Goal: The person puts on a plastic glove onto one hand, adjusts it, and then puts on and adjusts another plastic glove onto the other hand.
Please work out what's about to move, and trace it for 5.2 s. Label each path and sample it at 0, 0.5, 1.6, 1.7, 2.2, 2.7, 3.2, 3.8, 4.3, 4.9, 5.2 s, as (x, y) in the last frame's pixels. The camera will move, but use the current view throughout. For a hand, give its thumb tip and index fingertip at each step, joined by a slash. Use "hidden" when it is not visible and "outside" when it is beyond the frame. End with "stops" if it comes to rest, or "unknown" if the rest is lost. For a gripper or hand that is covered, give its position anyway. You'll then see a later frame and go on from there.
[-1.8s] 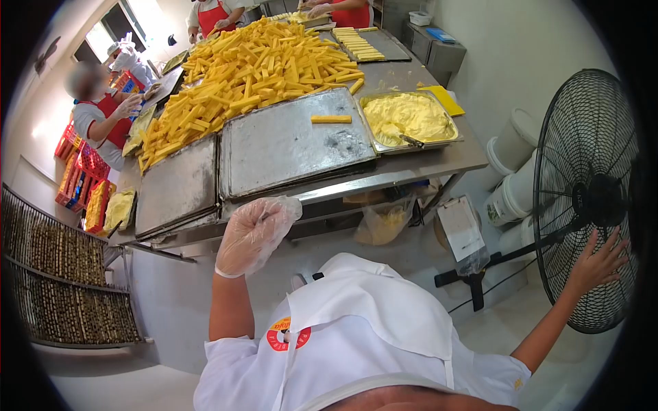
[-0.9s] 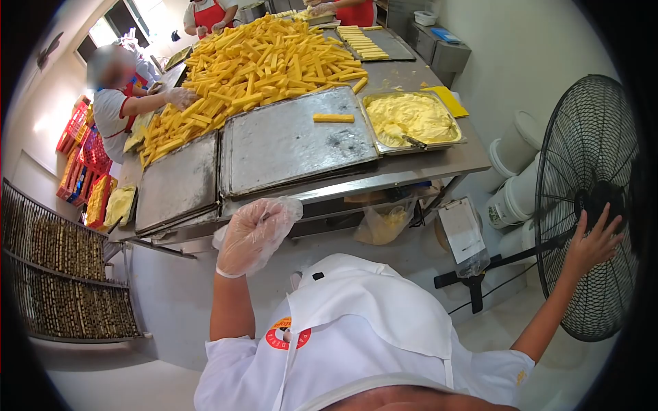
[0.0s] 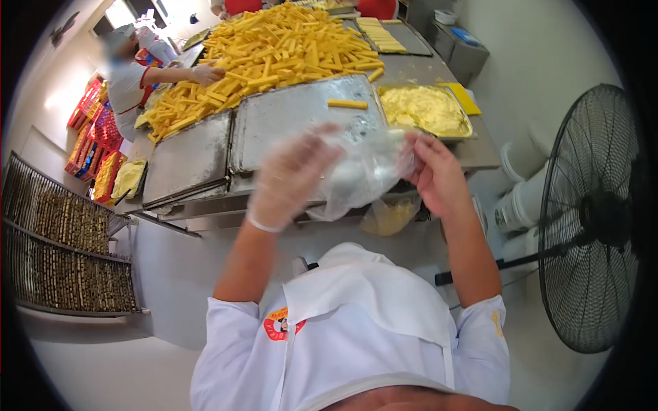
clear plastic glove: (362, 171) (372, 172) (287, 173) (273, 168) (266, 145) (290, 144) (295, 142) (286, 139) (264, 148) (276, 157) (278, 175)
left hand: (334, 149)/(338, 132) (307, 126)/(297, 107) (274, 153)/(270, 146) (250, 150)/(251, 146) (270, 156)/(254, 142) (309, 147)/(298, 132) (297, 147)/(283, 127) (280, 143)/(277, 140) (319, 133)/(314, 134) (342, 146)/(338, 144) (347, 150)/(343, 148)
right hand: (420, 141)/(406, 136) (438, 137)/(423, 129) (317, 154)/(316, 140) (309, 149)/(305, 139) (315, 143)/(305, 130) (333, 154)/(329, 130) (332, 157)/(327, 127) (326, 153)/(326, 133) (337, 151)/(326, 143) (340, 162)/(341, 148) (340, 163)/(338, 152)

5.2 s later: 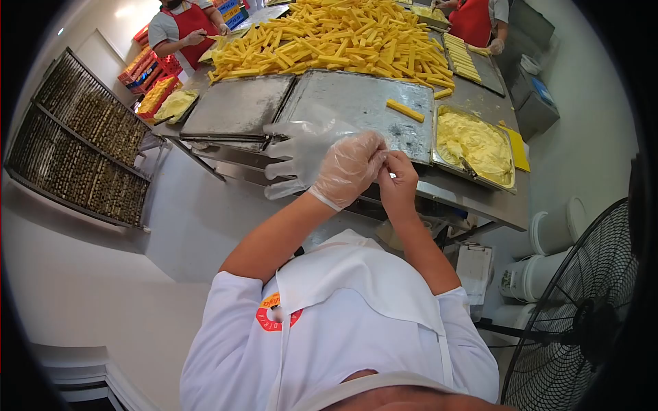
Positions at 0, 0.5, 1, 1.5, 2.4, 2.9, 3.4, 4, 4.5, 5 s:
clear plastic glove: (311, 152) (318, 135) (321, 143) (341, 128) (366, 118) (388, 130) (352, 143) (373, 119) (378, 107) (354, 116)
left hand: (382, 154)/(379, 150) (389, 170)/(388, 167) (395, 181)/(393, 177) (399, 192)/(396, 189) (408, 200)/(407, 195) (403, 172)/(395, 164) (397, 171)/(393, 164) (399, 167)/(398, 145) (388, 147)/(396, 134) (394, 166)/(394, 161)
right hand: (373, 164)/(375, 152) (368, 169)/(368, 165) (379, 158)/(356, 155) (387, 134)/(367, 131) (417, 129)/(378, 118) (370, 131)/(375, 119) (354, 168)/(347, 155) (383, 113)/(366, 112) (392, 117)/(375, 109) (391, 116)/(363, 124)

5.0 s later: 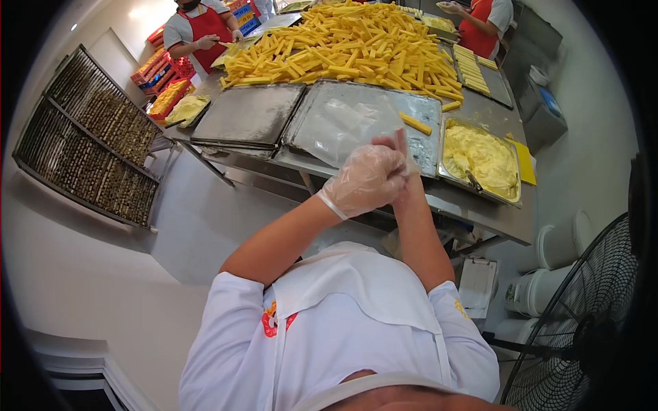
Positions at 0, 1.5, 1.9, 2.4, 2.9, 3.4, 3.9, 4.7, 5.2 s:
clear plastic glove: (360, 128) (386, 135) (368, 143) (363, 144) (362, 157) (384, 137) (377, 152) (384, 144) (396, 135)
left hand: (398, 180)/(397, 174) (400, 206)/(397, 203) (400, 205)/(399, 202) (403, 212)/(399, 210) (406, 225)/(404, 223) (405, 227)/(413, 221) (362, 176)/(363, 165) (358, 169)/(353, 158) (378, 176)/(373, 154)
right hand: (397, 130)/(369, 137) (434, 139)/(401, 114) (407, 125)/(365, 116) (397, 122)/(350, 120) (396, 117)/(337, 117) (405, 102)/(362, 94) (345, 182)/(343, 151) (361, 158)/(360, 135) (370, 142)/(371, 130)

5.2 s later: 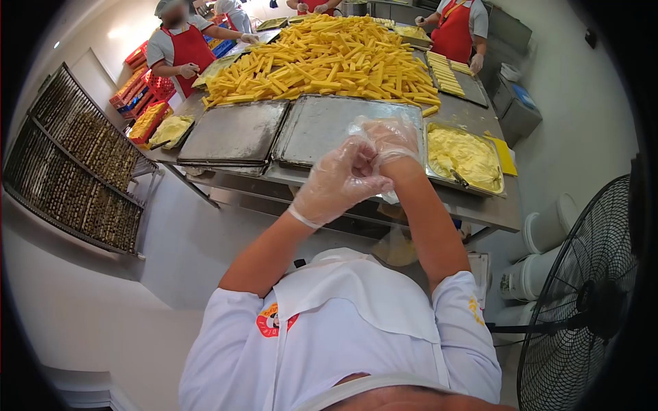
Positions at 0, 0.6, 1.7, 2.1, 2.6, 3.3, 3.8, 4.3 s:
clear plastic glove: (391, 141) (378, 146) (369, 129) (372, 131) (369, 134) (360, 134) (360, 140) (360, 142)
left hand: (382, 178)/(374, 158) (359, 163)/(364, 156) (396, 182)/(401, 164) (375, 169)/(378, 151) (381, 164)/(387, 162) (398, 179)/(402, 178) (399, 185)/(399, 185) (404, 191)/(407, 191)
right hand: (365, 149)/(365, 138) (355, 155)/(354, 136) (386, 99)/(344, 103) (387, 98)/(356, 99) (379, 97)/(327, 108) (381, 96)/(320, 103) (383, 100)/(319, 110) (392, 93)/(323, 91)

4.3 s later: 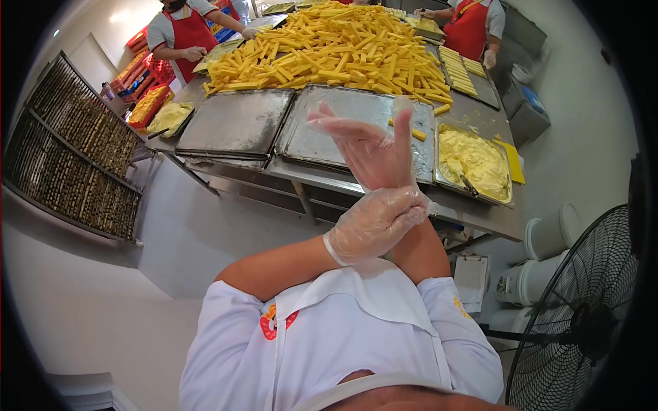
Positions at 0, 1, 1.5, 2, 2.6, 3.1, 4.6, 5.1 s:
clear plastic glove: (376, 154) (283, 206) (156, 205) (123, 193) (96, 167) (110, 132) (108, 105) (106, 111)
left hand: (421, 213)/(423, 211) (294, 194)/(310, 200) (176, 203)/(186, 198) (121, 192)/(123, 186) (117, 171)/(121, 167) (109, 147)/(104, 140) (108, 121)/(106, 117) (102, 130)/(100, 127)
right hand: (415, 100)/(337, 91) (319, 152)/(199, 184) (118, 170)/(111, 217) (109, 192)/(100, 224) (87, 142)/(71, 168) (107, 111)/(110, 119) (107, 98)/(111, 97) (108, 100)/(112, 94)

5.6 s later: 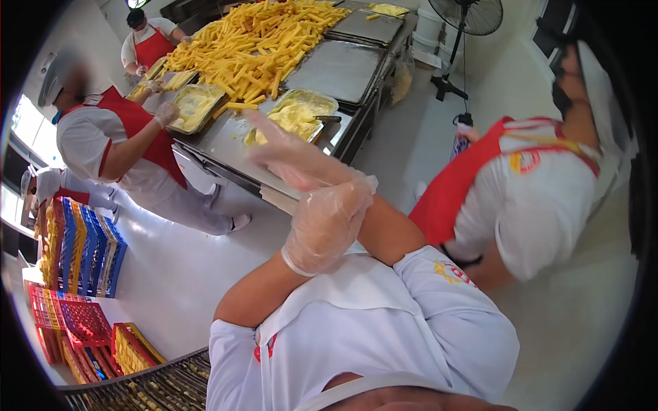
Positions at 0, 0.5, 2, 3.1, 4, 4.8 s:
clear plastic glove: (303, 164) (349, 122) (307, 128) (340, 43) (353, 36) (333, 33)
left hand: (359, 199)/(372, 185) (385, 194)/(389, 171) (345, 142)/(347, 144) (388, 75)/(399, 64) (337, 61)/(335, 54) (316, 75)/(309, 75)
right hand: (251, 141)/(244, 113) (366, 68)/(294, 68) (298, 85)/(258, 112) (316, 20)/(290, 43) (330, 35)/(356, 25) (343, 11)/outside

